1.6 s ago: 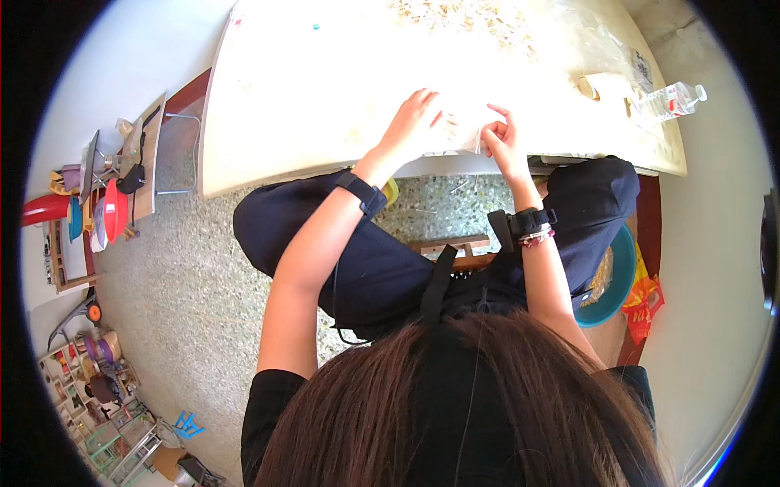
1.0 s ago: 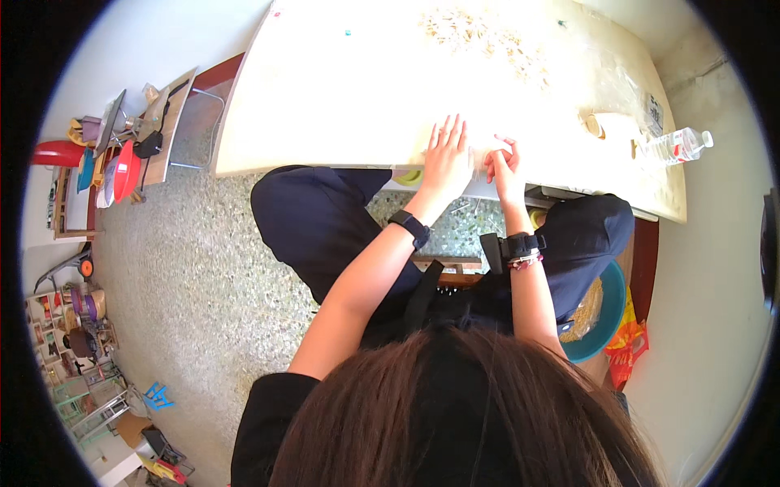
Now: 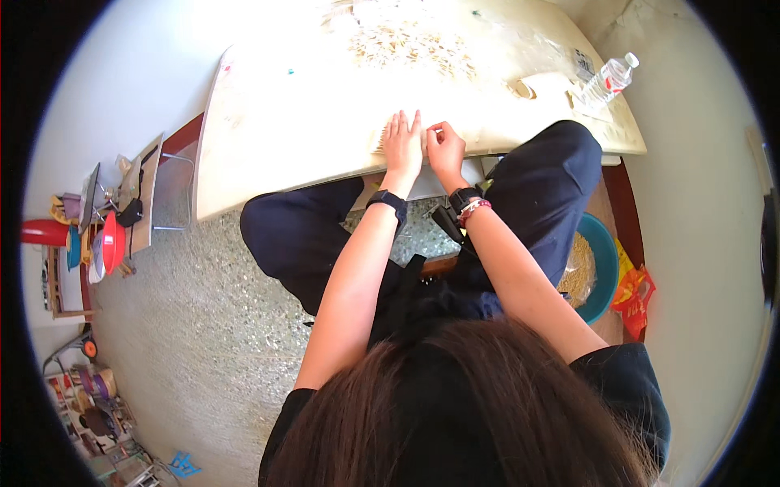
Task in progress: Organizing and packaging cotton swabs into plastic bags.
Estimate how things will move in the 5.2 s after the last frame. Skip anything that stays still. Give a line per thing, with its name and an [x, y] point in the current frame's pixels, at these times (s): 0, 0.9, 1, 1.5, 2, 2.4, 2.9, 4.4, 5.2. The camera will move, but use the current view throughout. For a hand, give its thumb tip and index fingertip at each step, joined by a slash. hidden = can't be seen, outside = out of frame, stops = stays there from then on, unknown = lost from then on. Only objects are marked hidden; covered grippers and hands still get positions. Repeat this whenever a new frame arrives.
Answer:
small clear plastic bag of cotton swabs: [389, 139] [346, 144] [332, 142] [328, 141] [323, 133] stops
small bunch of loose cotton swabs: hidden hidden hidden hidden hidden [423, 22] [456, 30] [492, 45] [504, 40]
left hand: [417, 131]/[416, 111] [374, 144]/[380, 118] [358, 143]/[364, 117] [365, 143]/[367, 123] [370, 144]/[369, 125] [370, 144]/[367, 125] [369, 142]/[368, 124] [535, 185]/[526, 168] [538, 179]/[529, 170]
right hand: [430, 132]/[429, 134] [430, 149]/[423, 147] [432, 135]/[423, 133] [414, 47]/[426, 36] [389, 41]/[404, 39] [413, 25]/[421, 21] [449, 18]/[448, 23] [495, 31]/[484, 45] [516, 25]/[503, 33]

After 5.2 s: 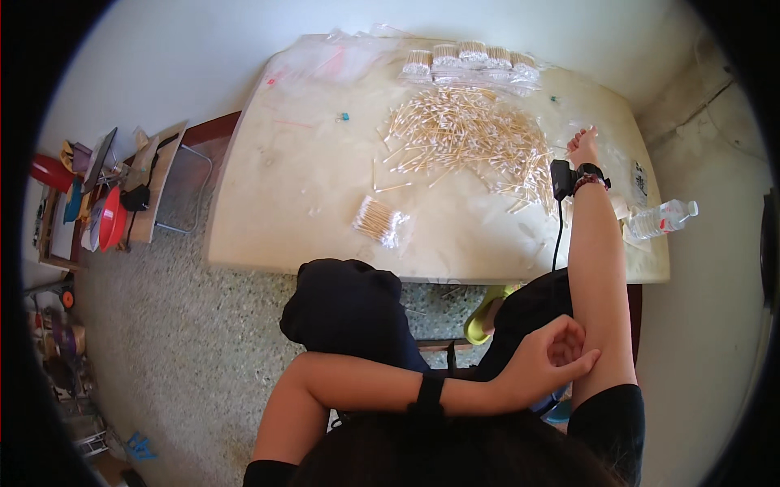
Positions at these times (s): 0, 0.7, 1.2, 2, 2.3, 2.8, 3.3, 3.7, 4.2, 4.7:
small bunch of loose cotton swabs: [578, 138] [571, 132] [580, 126] [559, 118] [543, 132] [502, 168] [501, 197] [470, 228] [455, 226] [456, 227]
left hand: [591, 368]/[584, 347] [598, 342]/[580, 306] [593, 334]/[578, 314] [610, 344]/[579, 364] [548, 147]/[537, 138] [509, 172]/[494, 192] [486, 203]/[471, 213] [458, 235]/[448, 228] [431, 242]/[440, 211] [436, 236]/[439, 233]
right hand: [594, 125]/[579, 130] [589, 114]/[572, 121] [592, 110]/[576, 117] [566, 96]/[557, 115] [512, 106]/[517, 128] [536, 128]/[529, 151] [559, 138]/[556, 158] [494, 198]/[499, 201] [475, 239]/[470, 204] [477, 228]/[465, 219]

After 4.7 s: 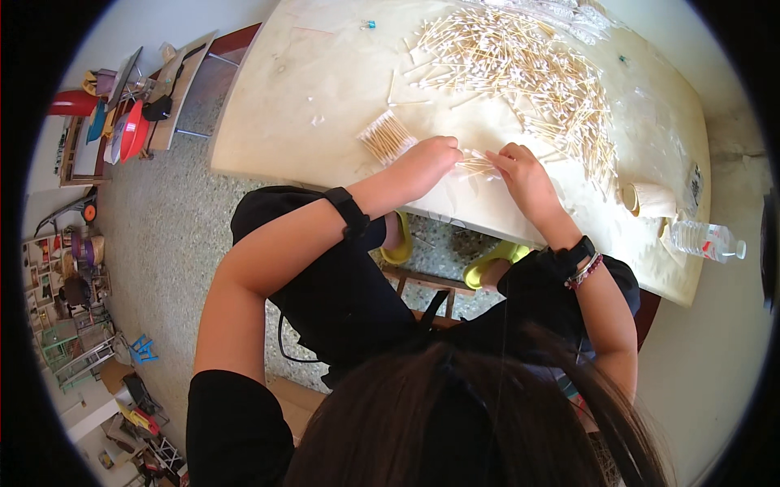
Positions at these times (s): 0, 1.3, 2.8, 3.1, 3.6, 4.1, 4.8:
small bunch of loose cotton swabs: [477, 164] [483, 148] [481, 147] [484, 147] [487, 152] [489, 153] [495, 157]
left hand: [451, 169]/[455, 166] [467, 156]/[477, 126] [450, 161]/[449, 152] [453, 158]/[453, 158] [465, 162]/[463, 161] [480, 144]/[465, 107] [481, 169]/[498, 125]
right hand: [501, 171]/[489, 158] [487, 168]/[492, 126] [506, 166]/[499, 136] [510, 165]/[504, 142] [510, 163]/[504, 144] [521, 138]/[514, 122] [503, 139]/[502, 120]

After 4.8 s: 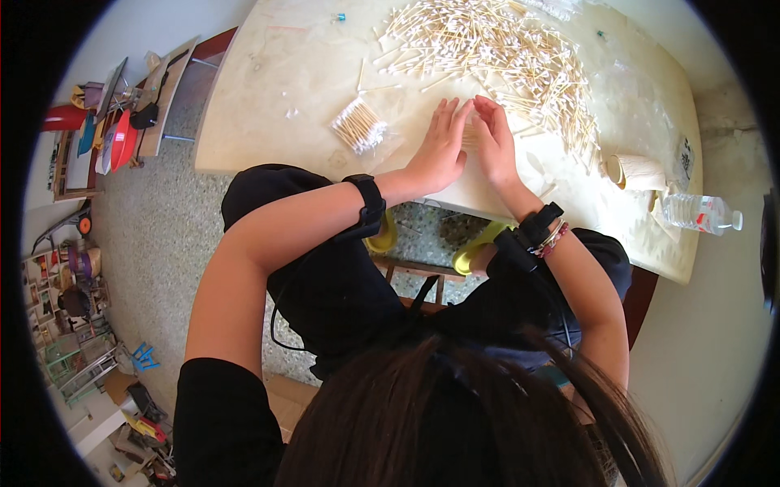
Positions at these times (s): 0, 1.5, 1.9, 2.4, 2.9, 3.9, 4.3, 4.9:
left hand: [457, 150]/[470, 104] [457, 171]/[461, 129] [455, 169]/[461, 132] [455, 164]/[460, 127] [449, 161]/[464, 139] [458, 142]/[449, 101] [460, 137]/[448, 95] [460, 119]/[453, 107]
right hand: [476, 118]/[474, 99] [509, 122]/[507, 97] [515, 110]/[515, 105] [511, 102]/[507, 94] [483, 107]/[474, 99] [478, 128]/[466, 110] [476, 133]/[467, 105] [492, 111]/[480, 110]

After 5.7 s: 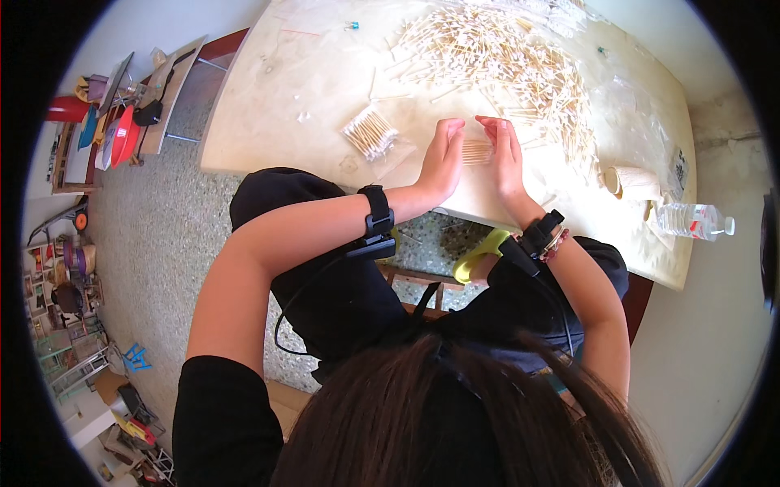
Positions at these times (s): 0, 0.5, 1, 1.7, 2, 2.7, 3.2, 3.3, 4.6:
left hand: [457, 131]/[464, 123] [454, 166]/[473, 117] [452, 159]/[469, 108] [460, 170]/[460, 129] [458, 175]/[459, 134] [464, 193]/[461, 150] [468, 196]/[462, 150] [468, 197]/[462, 150] [454, 188]/[461, 146]
right hand: [502, 122]/[481, 121] [497, 130]/[482, 126] [493, 127]/[483, 119] [465, 172]/[478, 130] [463, 182]/[476, 137] [471, 201]/[482, 156] [468, 207]/[480, 157] [470, 206]/[480, 156] [478, 195]/[473, 152]

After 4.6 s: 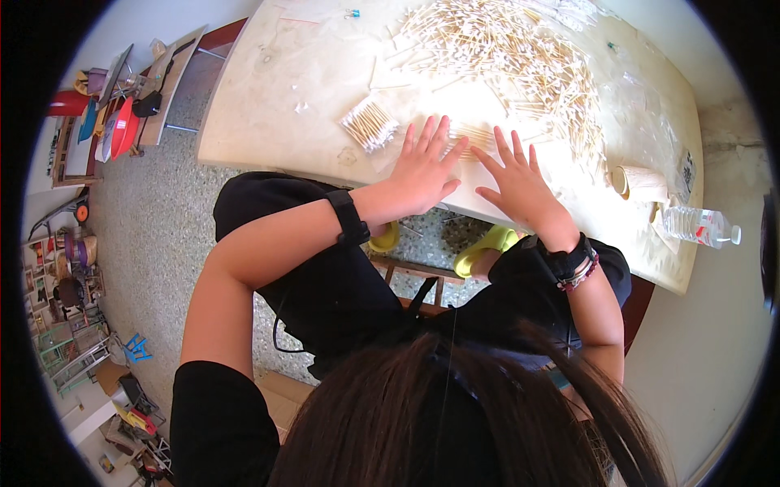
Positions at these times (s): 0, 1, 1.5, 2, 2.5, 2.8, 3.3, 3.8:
small bunch of loose cotton swabs: [472, 139] [473, 145] [470, 149] [470, 144] [465, 146] [469, 147] [464, 149] [461, 156]
left hand: [456, 182]/[464, 139] [462, 182]/[463, 134] [462, 163]/[453, 121] [440, 114]/[443, 104] [431, 107]/[441, 98] [433, 112]/[440, 101] [453, 159]/[459, 125] [453, 168]/[460, 157]
right hand: [480, 189]/[476, 145] [475, 164]/[484, 120] [482, 144]/[486, 113] [512, 119]/[503, 108] [504, 126]/[498, 114] [507, 125]/[500, 114] [473, 159]/[472, 125] [476, 165]/[471, 153]

